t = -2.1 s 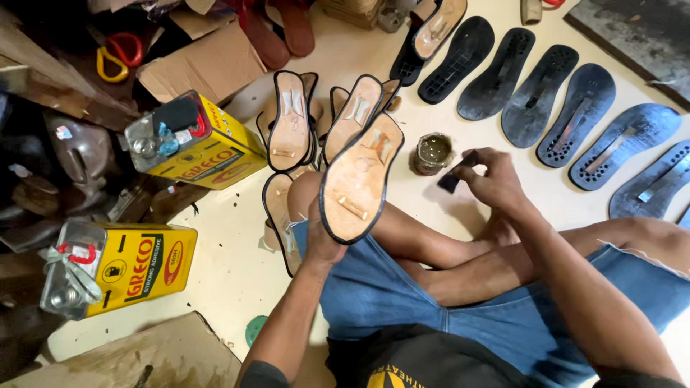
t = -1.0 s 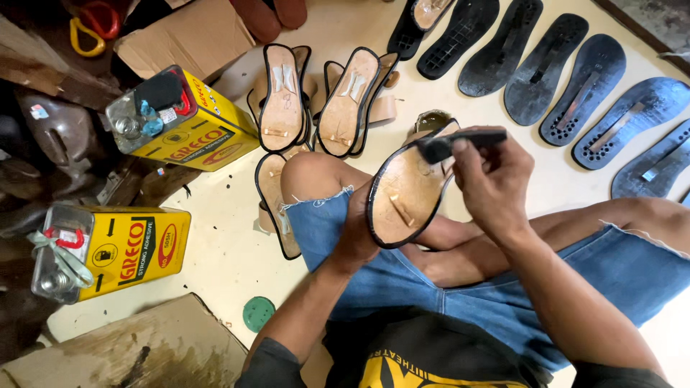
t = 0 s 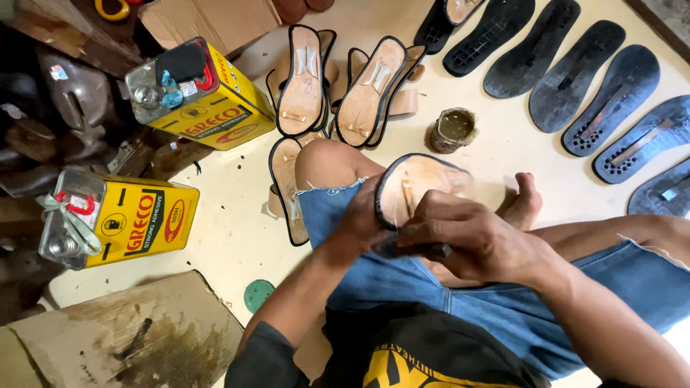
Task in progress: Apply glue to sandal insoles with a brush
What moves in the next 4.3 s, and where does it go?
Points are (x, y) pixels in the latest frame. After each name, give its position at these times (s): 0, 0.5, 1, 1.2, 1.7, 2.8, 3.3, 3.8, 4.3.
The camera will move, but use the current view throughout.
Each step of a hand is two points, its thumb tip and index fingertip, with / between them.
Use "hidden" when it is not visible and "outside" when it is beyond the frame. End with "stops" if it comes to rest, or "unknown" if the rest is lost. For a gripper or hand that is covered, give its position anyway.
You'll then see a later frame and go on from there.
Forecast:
black glue brush: (412, 249) (462, 120) (490, 122) (503, 128) (481, 146) (460, 152) (458, 182) (437, 199) (457, 165)
tan sandal with black edging: (420, 189) (299, 193) (355, 167) (395, 162) (424, 163) (439, 201) (439, 224) (428, 222) (415, 217)
left hand: (390, 183)/(407, 180) (274, 225)/(266, 190) (307, 173)/(300, 139) (349, 167)/(349, 135) (402, 173)/(393, 137) (419, 176)/(435, 159) (424, 177)/(449, 163) (416, 150)/(432, 149) (412, 146)/(428, 151)
right hand: (412, 247)/(398, 251) (458, 127)/(461, 116) (488, 127)/(489, 126) (504, 123)/(497, 120) (485, 141)/(485, 150) (467, 151)/(467, 142) (442, 175)/(440, 167) (426, 200)/(416, 200) (452, 178)/(449, 171)

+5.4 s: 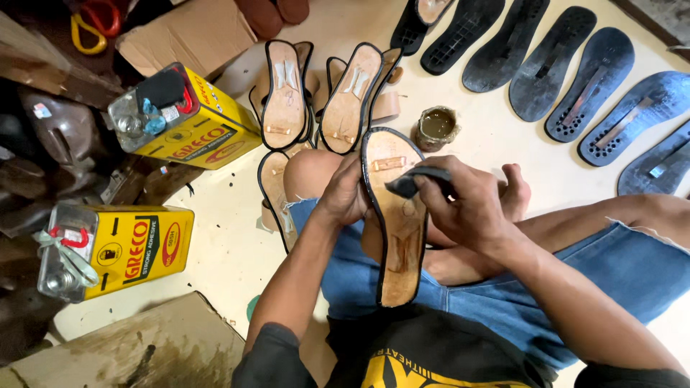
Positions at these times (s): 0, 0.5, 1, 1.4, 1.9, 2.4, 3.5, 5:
black glue brush: (417, 180) (426, 172) (422, 173) (410, 204) (419, 153) (417, 211) (523, 188) (521, 162)
tan sandal with black edging: (397, 216) (400, 215) (405, 222) (398, 213) (417, 223) (412, 219) (389, 188) (480, 137)
left hand: (376, 156)/(391, 150) (379, 152)/(394, 146) (387, 155)/(401, 153) (377, 146)/(393, 145) (397, 159)/(410, 161) (395, 148)/(404, 151) (370, 124)/(393, 122) (422, 121)/(466, 129)
right hand: (422, 174)/(419, 164) (435, 169)/(432, 156) (420, 174)/(420, 174) (402, 228)/(403, 194) (416, 156)/(413, 146) (414, 212)/(403, 213) (637, 169)/(532, 181) (526, 167)/(511, 159)

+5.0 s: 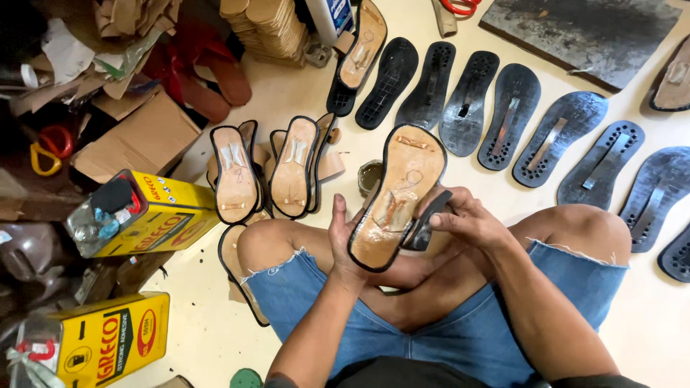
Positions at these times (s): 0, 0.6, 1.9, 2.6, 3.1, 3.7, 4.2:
black glue brush: (428, 220) (360, 253) (415, 188) (426, 174) stops
tan sandal with black edging: (396, 198) (337, 201) (414, 35) (313, 133) (307, 159) (316, 161) (307, 156)
left hand: (340, 193)/(383, 192) (285, 196)/(336, 170) (391, 62)/(387, 69) (281, 159)/(293, 156) (288, 188)/(296, 179) (290, 177)/(302, 170) (285, 175)/(295, 166)
right hand: (432, 224)/(420, 218) (355, 259)/(352, 256) (414, 186)/(413, 185) (431, 167)/(425, 187) (428, 171)/(422, 192) (427, 170)/(413, 186) (431, 170)/(418, 190)

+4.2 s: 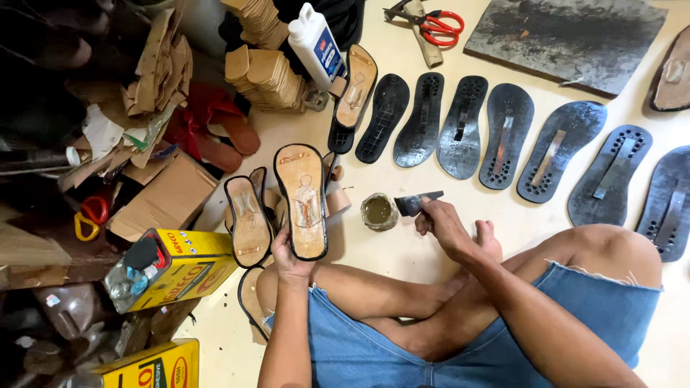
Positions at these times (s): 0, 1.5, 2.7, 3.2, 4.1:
black glue brush: (416, 202) (544, 150) (450, 188) (431, 199) (432, 204)
tan sandal with black edging: (302, 202) (473, 115) (467, 117) stops
left hand: (289, 217)/(298, 209) (451, 122)/(449, 124) (280, 226)/(274, 222) (280, 233)/(288, 225) (254, 242)/(276, 230)
right hand: (425, 198)/(416, 218) (555, 156)/(526, 156) (453, 191)/(453, 195) (431, 202)/(441, 203) (437, 206)/(435, 208)

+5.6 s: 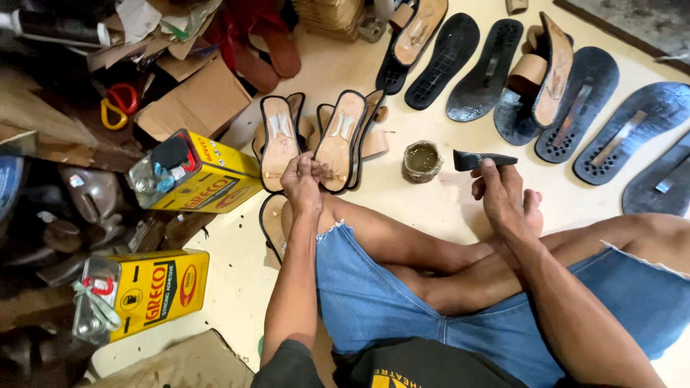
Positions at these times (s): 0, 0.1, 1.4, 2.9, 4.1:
black glue brush: (482, 161) (481, 161) (480, 158) (463, 170) (420, 159)
tan sandal with black edging and white tape: (340, 140) (340, 140) (351, 116) (260, 237) (289, 230)
left hand: (305, 158)/(311, 151) (294, 155)/(303, 150) (321, 124)/(307, 121) (300, 275)/(291, 258) (314, 259)/(308, 244)
right hand: (490, 158)/(474, 176) (488, 158)/(471, 175) (485, 157)/(474, 171) (463, 171)/(461, 168) (426, 161)/(426, 158)

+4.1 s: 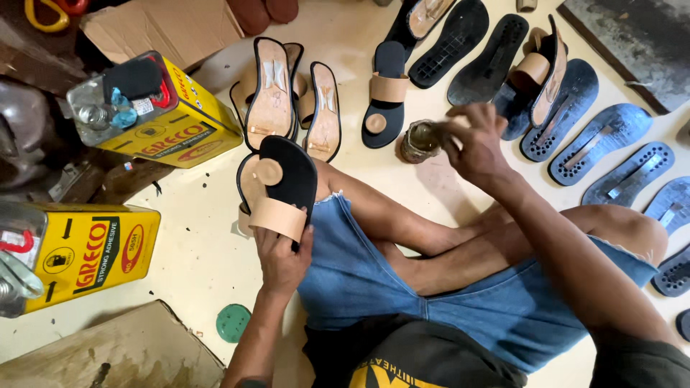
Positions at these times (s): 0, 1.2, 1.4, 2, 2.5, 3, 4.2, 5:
black glue brush: (433, 134) (437, 184) (413, 221) (422, 221) (439, 209) (496, 117) (432, 166) (449, 175)
tan sandal with black edging and white tape: (284, 192) (391, 199) (396, 201) (402, 202) (405, 196) (346, 202) (391, 204) (398, 222)
left hand: (311, 226)/(306, 209) (368, 186)/(385, 182) (372, 190)/(389, 189) (378, 178)/(406, 177) (379, 173)/(408, 172) (306, 200)/(334, 185) (369, 186)/(389, 161) (379, 201)/(400, 177)
right hand: (439, 137)/(441, 134) (443, 179)/(437, 183) (401, 221)/(401, 225) (420, 214)/(414, 207) (430, 211)/(439, 202) (502, 112)/(502, 107) (432, 165)/(432, 165) (452, 174)/(451, 167)

